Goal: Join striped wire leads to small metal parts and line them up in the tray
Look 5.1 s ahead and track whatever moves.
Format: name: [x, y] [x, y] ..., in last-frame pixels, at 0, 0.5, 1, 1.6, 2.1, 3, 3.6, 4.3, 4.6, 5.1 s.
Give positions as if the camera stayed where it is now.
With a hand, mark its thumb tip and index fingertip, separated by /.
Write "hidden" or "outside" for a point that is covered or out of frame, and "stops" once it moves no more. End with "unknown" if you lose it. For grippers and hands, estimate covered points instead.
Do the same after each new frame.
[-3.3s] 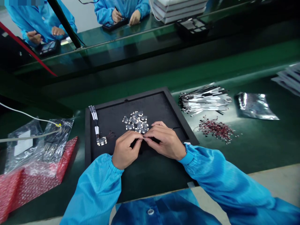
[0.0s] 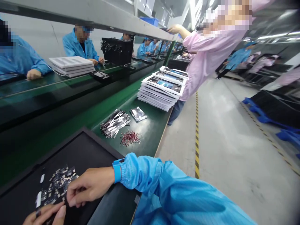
small circuit board: [61, 201] [62, 202] [65, 206] [67, 210] [68, 209] [69, 210] [70, 214] [71, 215] [70, 215] outside
black and white striped ribbon lead: hidden [45, 194] [41, 203] [49, 197] [50, 195] [51, 195] [54, 194] [56, 192] [55, 192] outside
right hand: [72, 212]/[73, 206] [66, 211]/[68, 207] [73, 204]/[75, 208] [74, 207]/[76, 211] [74, 207]/[76, 211] [76, 207]/[78, 211] [73, 211]/[79, 212] [68, 217]/[79, 211] [69, 216]/[78, 210] [73, 203]/[73, 200]

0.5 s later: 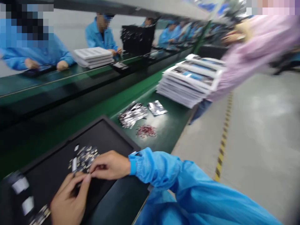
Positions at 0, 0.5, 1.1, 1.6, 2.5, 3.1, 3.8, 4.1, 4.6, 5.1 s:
small circuit board: [87, 171] [90, 175] [91, 178] [92, 178] [93, 179] [93, 181] [94, 182] [93, 182] outside outside
black and white striped ribbon lead: [75, 162] [73, 168] [78, 165] [78, 164] [79, 164] [81, 163] [83, 162] [82, 163] [28, 190] [18, 204]
left hand: [89, 179]/[89, 179] [90, 180]/[92, 174] [92, 180]/[90, 174] [92, 180]/[91, 174] [93, 180]/[92, 174] [93, 181]/[90, 172] [94, 182]/[89, 173] [94, 181]/[91, 174] [47, 213]/[41, 204] [43, 218]/[32, 211]
right hand: [91, 179]/[92, 176] [96, 174]/[97, 178] [96, 177]/[98, 181] [96, 177]/[98, 181] [97, 178]/[99, 181] [96, 180]/[100, 182] [92, 183]/[99, 181] [93, 183]/[98, 180] [95, 174]/[95, 171] [99, 170]/[96, 170]

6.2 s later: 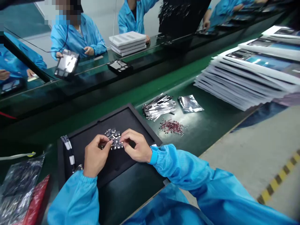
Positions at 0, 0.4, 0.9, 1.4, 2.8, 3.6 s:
small circuit board: [114, 144] [112, 150] [110, 151] [112, 151] [114, 150] [114, 150]
left hand: [112, 142]/[109, 142] [114, 151]/[111, 148] [113, 151]/[110, 147] [116, 155]/[111, 147] [116, 155]/[116, 151] [117, 155]/[116, 153]
right hand: [125, 144]/[121, 144] [152, 118]/[149, 119] [152, 116]/[151, 116] [155, 117]/[154, 118] [120, 151]/[113, 147] [120, 152]/[112, 147]

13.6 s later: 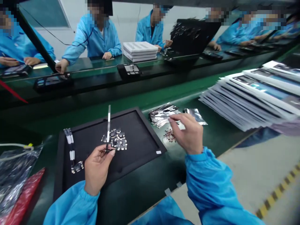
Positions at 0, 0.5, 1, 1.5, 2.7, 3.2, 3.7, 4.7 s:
small circuit board: [110, 149] [108, 148] [108, 149] [105, 152] [120, 154] [122, 155] [123, 155] [120, 151]
black and white striped ribbon lead: [109, 125] [107, 137] [107, 137] [100, 135] [107, 147] [112, 147] [109, 146] [108, 138]
left hand: [114, 152]/[108, 147] [114, 150]/[107, 146] [115, 150]/[108, 146] [111, 150]/[103, 142] [124, 160]/[123, 158] [128, 162]/[126, 161] [123, 161]/[124, 157] [119, 154]/[119, 149]
right hand: [171, 122]/[168, 121] [165, 123]/[168, 125] [167, 121]/[169, 122] [177, 114]/[174, 117] unknown

